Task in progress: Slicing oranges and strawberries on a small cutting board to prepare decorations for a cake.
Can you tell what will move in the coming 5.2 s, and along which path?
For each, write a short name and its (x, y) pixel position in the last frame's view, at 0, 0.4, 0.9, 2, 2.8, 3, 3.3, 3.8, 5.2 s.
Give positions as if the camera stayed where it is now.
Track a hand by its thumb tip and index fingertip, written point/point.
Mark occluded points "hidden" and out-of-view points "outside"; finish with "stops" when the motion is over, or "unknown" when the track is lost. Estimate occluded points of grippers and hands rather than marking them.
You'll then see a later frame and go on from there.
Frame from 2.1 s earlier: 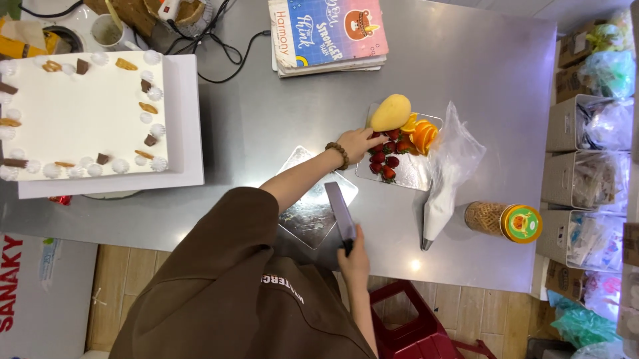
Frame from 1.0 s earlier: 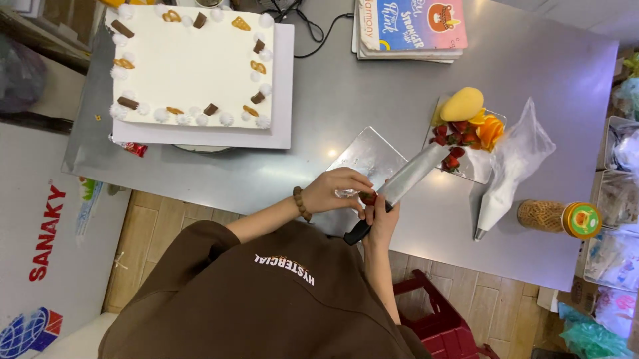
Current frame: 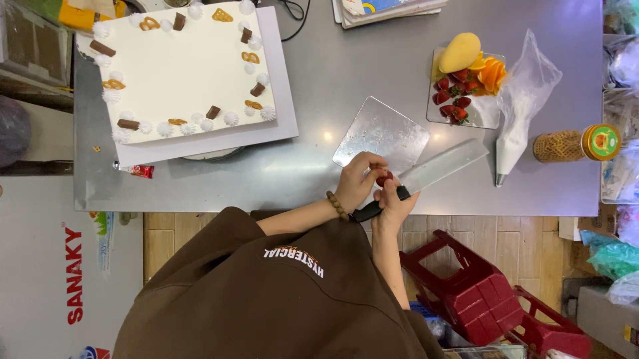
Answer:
black-handled kitchen knife: (424, 177) (424, 173) (416, 167) (367, 184) (389, 173) (386, 173) (376, 177) (430, 165) (365, 153)
red strawberry: (384, 179) (401, 177) (389, 176) (387, 175) (408, 180) (405, 180) (393, 171) (375, 156) (361, 147)
small strawberry end piece: hidden hidden hidden hidden hidden hidden (397, 186) hidden (426, 162)
left hand: (381, 171)/(384, 165) (342, 131)/(339, 128) (386, 189)/(392, 167) (379, 175)/(391, 165) (391, 184)/(401, 169) (386, 185)/(396, 170) (376, 191)/(386, 178) (367, 156)/(381, 147) (362, 150)/(360, 147)
right hand: (390, 179)/(407, 174) (419, 178)/(414, 163) (408, 178)/(403, 158) (369, 215)/(409, 182) (390, 209)/(423, 174) (387, 206)/(421, 172) (382, 207)/(414, 174) (421, 167)/(438, 161) (363, 173)/(369, 168)

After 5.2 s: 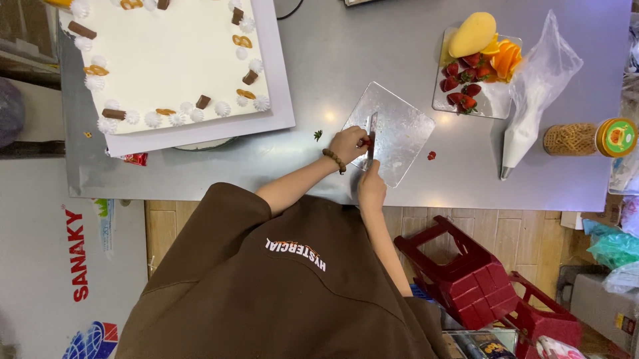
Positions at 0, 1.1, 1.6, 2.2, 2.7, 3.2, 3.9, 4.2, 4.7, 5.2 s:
black-handled kitchen knife: (370, 150) (431, 173) (434, 189) (453, 166) (438, 153) (433, 164) (400, 158) (421, 165) (454, 162) (424, 152)
red strawberry: (449, 84) (449, 84) (454, 93) (447, 104) (414, 154) (399, 176) (379, 171) (402, 176) (435, 172) (415, 167)
green strawberry leaf top: hidden hidden hidden hidden hidden hidden (381, 165) (370, 153) (354, 134) (338, 116)
left hand: (367, 146)/(365, 143) (397, 138)/(409, 118) (446, 97)/(450, 93) (445, 111)/(445, 98) (414, 170)/(415, 156) (401, 162)/(408, 158) (379, 178)/(388, 163) (403, 180)/(412, 170) (416, 145)/(411, 142) (378, 151)/(380, 130)
right hand: (367, 170)/(373, 165) (418, 185)/(422, 179) (422, 202)/(429, 191) (435, 173)/(440, 168) (429, 156)/(424, 156) (412, 161)/(424, 155) (397, 170)/(384, 163) (414, 173)/(410, 156) (449, 181)/(446, 152) (434, 171)/(418, 145)

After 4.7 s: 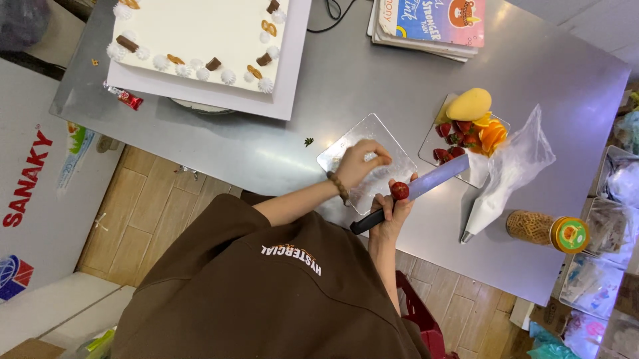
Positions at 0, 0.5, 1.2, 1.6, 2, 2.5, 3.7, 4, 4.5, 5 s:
black-handled kitchen knife: (419, 187) (395, 171) (322, 167) (339, 178) (369, 179) (390, 177) (349, 185) (348, 185) (353, 174) (378, 176)
red strawberry: (399, 190) (382, 179) (319, 144) (342, 158) (377, 166) (394, 181) (344, 161) (344, 162) hidden hidden
green strawberry leaf top: (338, 141) (329, 122) stops
left hand: (389, 162)/(386, 159) (352, 154)/(360, 136) (317, 157)/(336, 136) (335, 167)/(353, 152) (367, 173)/(382, 158) (379, 180)/(392, 169) (341, 165)/(343, 160) (344, 165)/(342, 161) (331, 160)/(333, 155) (318, 136)/(330, 122)
right hand: (411, 202)/(415, 178) (399, 190)/(392, 164) (312, 183)/(341, 166) (326, 191)/(360, 172) (355, 200)/(387, 177) (375, 198)/(412, 176) (346, 202)/(350, 201) (346, 200)/(349, 200) (349, 188)/(361, 169) (370, 190)/(373, 172)

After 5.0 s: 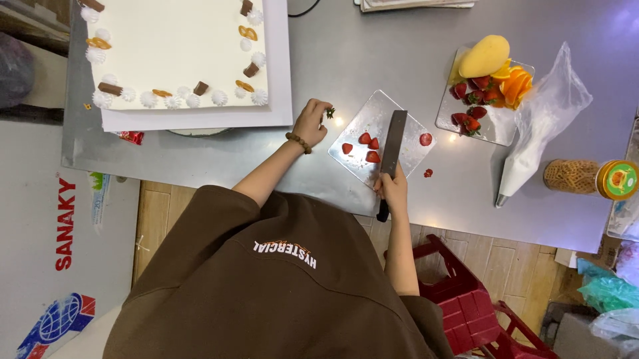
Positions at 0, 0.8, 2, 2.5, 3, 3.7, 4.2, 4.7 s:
black-handled kitchen knife: (390, 158) (428, 214) (447, 198) (426, 159) (450, 204) (450, 218) (457, 219) (459, 208)
small square silver cutting board: (381, 144) (381, 144) (381, 144) (381, 144) (381, 144) (357, 150) (355, 158) (355, 158)
red strawberry: (459, 119) (459, 119) (453, 146) (394, 167) (418, 199) (418, 215) (425, 217) (428, 210)
green strawberry leaf top: (329, 112) hidden (447, 170) stops
round strawberry end slice: (425, 140) (425, 140) (425, 140) (425, 140) (425, 140) (425, 140) (412, 139) (441, 166)
left hand: (319, 127)/(329, 110) (427, 150)/(433, 139) (451, 148)/(461, 144) (399, 159)/(399, 158) (423, 154)/(429, 149) (382, 181)/(408, 126) (401, 141)/(406, 132) (428, 217)/(441, 201)
right hand: (384, 175)/(384, 155) (412, 222)/(413, 220) (431, 198)/(431, 188) (403, 165)/(408, 152) (425, 201)/(435, 192) (420, 215)/(432, 205) (430, 217)/(439, 207) (437, 218)/(445, 195)

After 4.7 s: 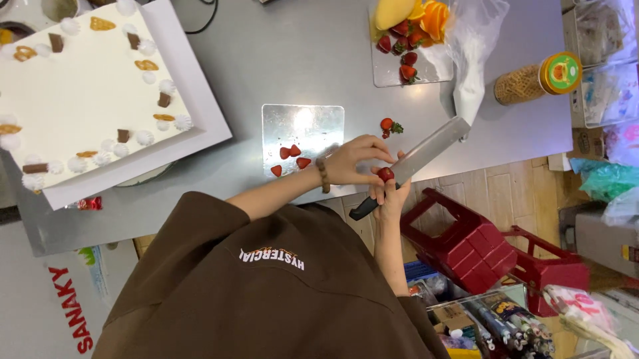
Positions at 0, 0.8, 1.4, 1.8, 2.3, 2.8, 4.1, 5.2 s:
black-handled kitchen knife: (414, 163) (342, 167) (336, 166) (338, 161) (367, 134) (377, 133) (322, 129) (366, 159)
red strawberry: (385, 175) (347, 151) (345, 153) (350, 153) (337, 140) (320, 135) (316, 135) hidden
left hand: (383, 181)/(391, 162) (338, 160)/(346, 143) (335, 159)/(345, 144) (341, 157)/(350, 145) (332, 142)/(339, 129) (322, 140)/(327, 129) (316, 138)/(316, 135) (402, 78)/(415, 72)
right hand: (395, 180)/(401, 155) (340, 191)/(360, 154) (334, 195)/(356, 155) (335, 189)/(366, 146) (366, 157)/(378, 129) (368, 145)/(389, 130) (326, 148)/(329, 140) (360, 168)/(355, 159)

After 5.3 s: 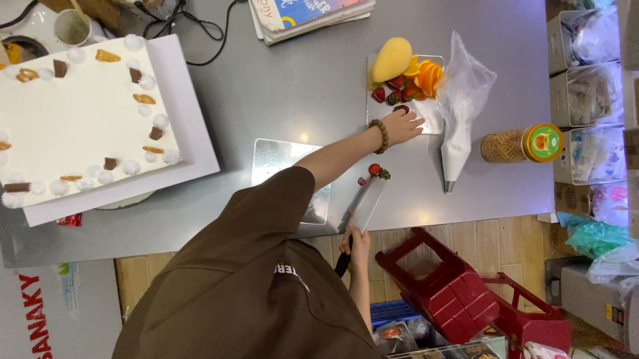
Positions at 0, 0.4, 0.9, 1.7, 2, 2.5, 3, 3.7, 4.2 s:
black-handled kitchen knife: (361, 215) (372, 232) (367, 219) (373, 193) (383, 202) (405, 217) (380, 238) (307, 232) (324, 204)
red strawberry: (378, 95) hidden hidden (346, 202) (355, 214) (360, 231) (319, 216) stops
left hand: (408, 130)/(421, 127) (380, 95)/(386, 87) (379, 115)/(384, 110) (343, 197)/(348, 199) (359, 171)/(357, 160) (356, 249)/(364, 230) (312, 225)/(329, 203) (310, 224)/(321, 209) (316, 219)/(320, 207)
right hand: (352, 225)/(350, 213) (360, 237)/(359, 231) (354, 226)/(353, 216) (357, 200)/(363, 181) (366, 223)/(373, 191) (388, 234)/(393, 202) (372, 272)/(364, 208) (303, 259)/(340, 217) (314, 245)/(337, 208)

